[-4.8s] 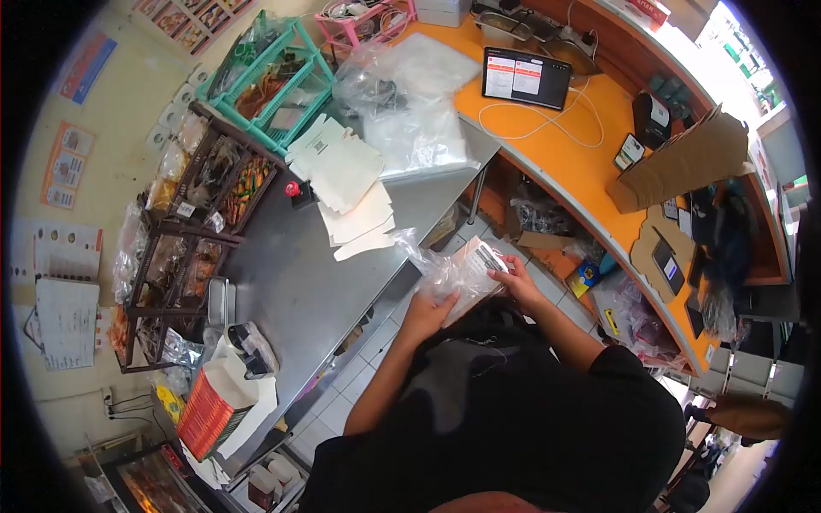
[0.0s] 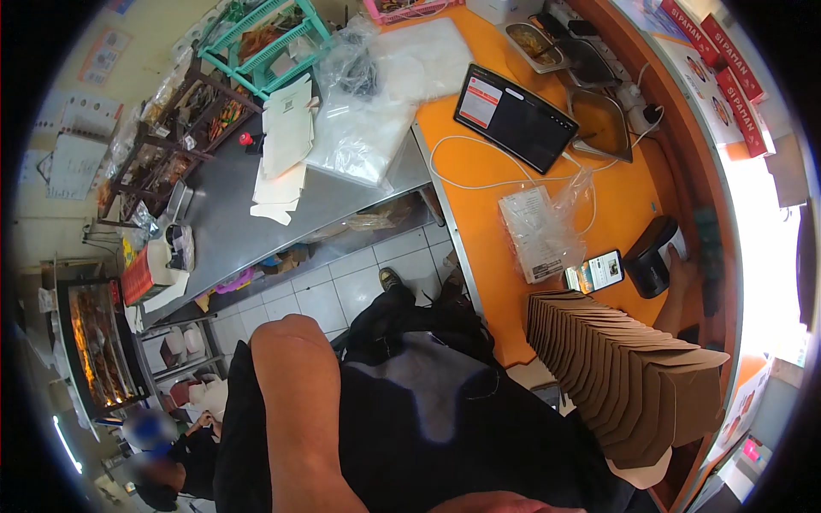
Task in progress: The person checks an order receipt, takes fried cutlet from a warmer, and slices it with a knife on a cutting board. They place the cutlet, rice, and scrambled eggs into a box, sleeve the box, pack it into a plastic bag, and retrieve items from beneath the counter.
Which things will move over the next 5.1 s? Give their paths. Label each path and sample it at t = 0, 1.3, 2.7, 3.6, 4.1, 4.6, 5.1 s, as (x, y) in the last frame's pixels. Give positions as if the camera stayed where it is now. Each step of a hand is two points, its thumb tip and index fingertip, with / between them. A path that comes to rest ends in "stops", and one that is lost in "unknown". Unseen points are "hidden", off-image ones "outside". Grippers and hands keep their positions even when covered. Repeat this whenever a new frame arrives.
white printed order receipt: (675, 244) (653, 287) hidden (138, 325) (116, 322) (111, 376) (100, 376)
left hand: outside outside outside (122, 382)/(118, 363) (135, 334)/(136, 328) (124, 375)/(126, 371) (113, 380)/(115, 376)
right hand: (669, 248)/(685, 243) (675, 319)/(681, 312) (633, 395)/(643, 388) (133, 320)/(119, 290) (104, 314)/(100, 314) (97, 374)/(95, 377) (90, 375)/(89, 375)

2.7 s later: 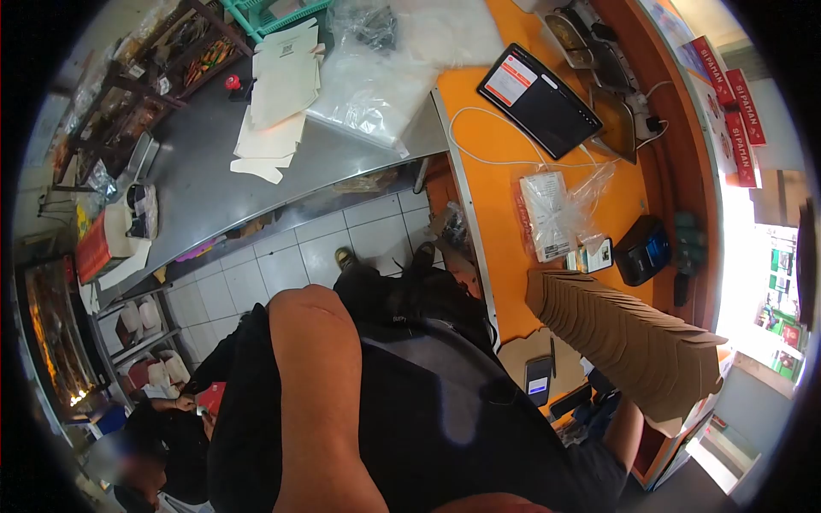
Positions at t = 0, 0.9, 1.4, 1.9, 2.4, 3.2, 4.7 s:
white printed order receipt: hidden (102, 317) (74, 310) (73, 373) (61, 372) (41, 371) hidden
left hand: outside (92, 396)/(84, 371) (96, 322)/(95, 315) (86, 369)/(87, 364) (75, 375)/(76, 370) (165, 366)/(173, 365) (180, 399)/(183, 392)
right hand: (619, 369)/(626, 364) (95, 312)/(77, 274) (60, 302)/(56, 303) (60, 373)/(57, 377) (52, 373)/(51, 373) unknown

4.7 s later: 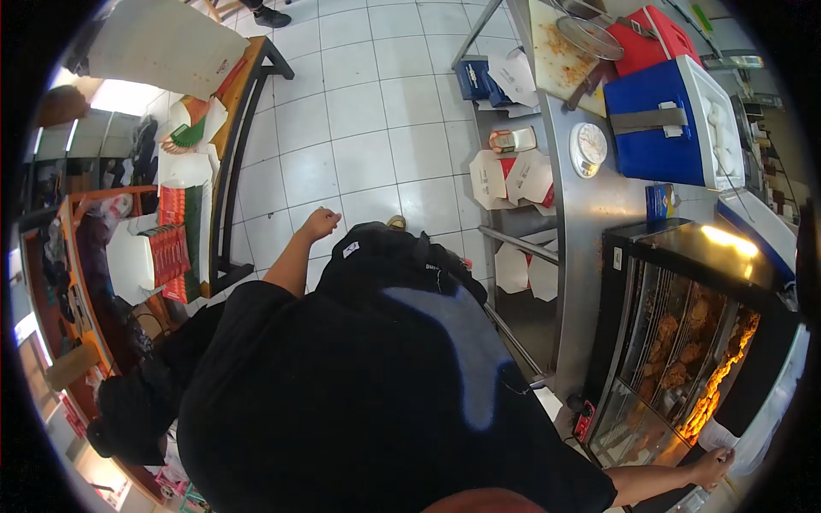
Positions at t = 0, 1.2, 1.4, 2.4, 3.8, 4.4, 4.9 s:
blue and white takeout box: (516, 77) (516, 77) (516, 77) (514, 74) (488, 61) (446, 78) (471, 137)
left hand: (341, 215)/(336, 224) (401, 135)/(394, 137) (410, 112)/(410, 115) (520, 58)/(523, 64) (493, 60)/(498, 63) (422, 73)/(425, 63) (462, 91)/(461, 107)
right hand: (729, 450)/(736, 449) (467, 75)/(470, 72) (509, 57)/(519, 52) (530, 72)/(543, 72) (542, 71)/(552, 64) (460, 98)/(475, 102) (496, 173)/(500, 177)

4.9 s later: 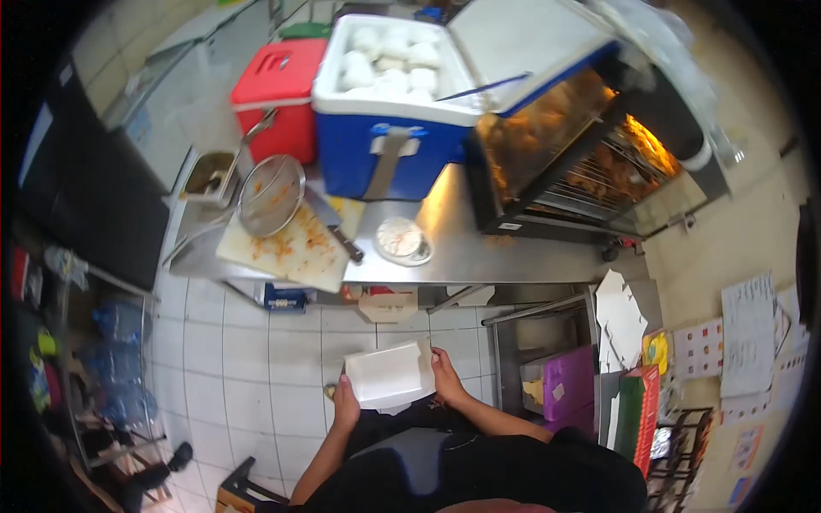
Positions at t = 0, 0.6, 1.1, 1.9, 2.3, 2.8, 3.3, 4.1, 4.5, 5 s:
blue and white takeout box: (390, 374) (524, 282) (517, 248) stops
paper-wrapped rice ball: hidden hidden (394, 93) (394, 93) (398, 91) (397, 91) (391, 20) (541, 245) (509, 257) hidden
left hand: (343, 377)/(353, 371) (453, 346)/(451, 343) (425, 205)/(425, 198) (392, 112)/(389, 89) (389, 110)/(402, 82) (388, 112)/(401, 85) (381, 14)/(386, 17) (536, 249)/(526, 235) (500, 272)/(498, 240) (571, 276)/(562, 265)
right hand: (429, 360)/(428, 350) (552, 289)/(539, 289) (548, 273)/(547, 275) (530, 317)/(537, 314) (520, 292)/(524, 289) (512, 316)/(511, 317) (520, 331)/(519, 331) (553, 370)/(552, 370) (553, 406)/(556, 404) (651, 413)/(654, 411)

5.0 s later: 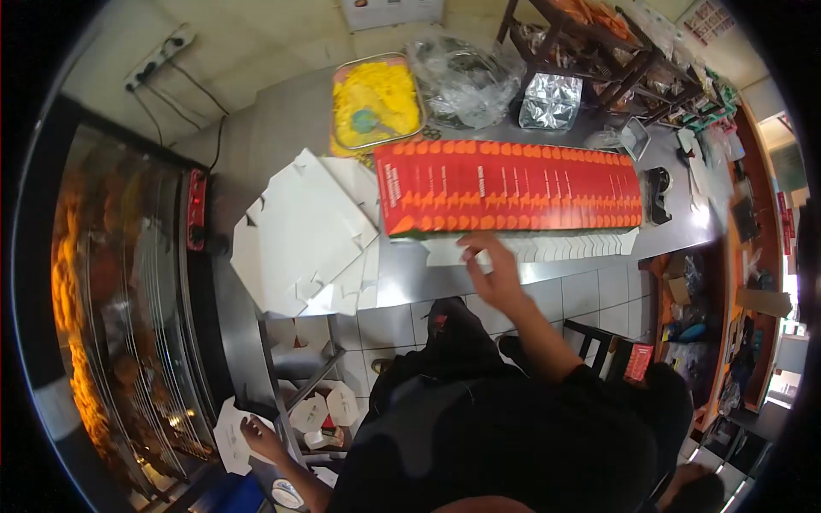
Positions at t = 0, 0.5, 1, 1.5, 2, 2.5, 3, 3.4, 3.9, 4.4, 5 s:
clear plastic glove: hidden (604, 121) (607, 91) (414, 208) (273, 407) outside (249, 509) (245, 451) (227, 393) (192, 395) (276, 480)
sliding glass warmer door: (128, 212) (128, 212) (128, 212) (128, 212) (128, 212) (128, 212) (128, 212) (128, 212) (128, 212) (128, 212) (109, 257)
left hand: (254, 414)/(247, 416) (311, 375)/(321, 390) (319, 288)/(332, 299) (388, 211)/(394, 188) (270, 432)/(280, 443) outside outside (240, 480)/(225, 457) (208, 402)/(219, 367) (168, 399)/(175, 368) (256, 499)/(243, 463)
right hand: (466, 257)/(464, 246) (619, 127)/(623, 130) (624, 91)/(613, 91) (399, 156)/(395, 166) (254, 404)/(270, 406) outside outside (287, 472)/(281, 469) (259, 433)/(256, 433) (212, 423)/(211, 420) (89, 315)/(77, 272)

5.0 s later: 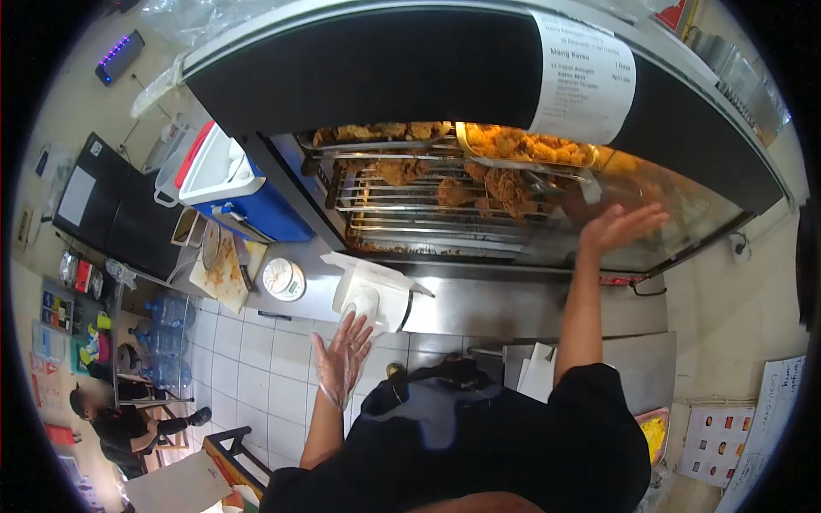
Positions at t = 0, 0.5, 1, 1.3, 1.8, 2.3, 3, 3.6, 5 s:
clear plastic glove: (343, 359) (413, 340) (472, 346) (594, 332) (678, 187) (676, 147) (672, 205) (655, 283) (203, 334)
sliding glass warmer door: (629, 208) (606, 224) (569, 219) (576, 218) (559, 194) (550, 175) (550, 175) (550, 175) hidden
breaded fried cutlet: hidden hidden hidden hidden hidden hidden hidden (689, 255) (199, 312)
left hand: (314, 328)/(359, 308) (398, 308)/(440, 311) (471, 335)/(497, 333) (607, 351)/(607, 329) (691, 202)/(683, 182) (683, 136)/(674, 121) (685, 137)/(677, 122) (687, 272)/(686, 256) (197, 316)/(201, 315)
right hand: (615, 201)/(659, 203) (653, 250)/(680, 247) (668, 249)/(674, 245) (640, 240)/(650, 235) (573, 247)/(607, 231) (545, 253)/(583, 227) (508, 259)/(544, 229) (500, 243)/(552, 236) (225, 290)/(229, 293)

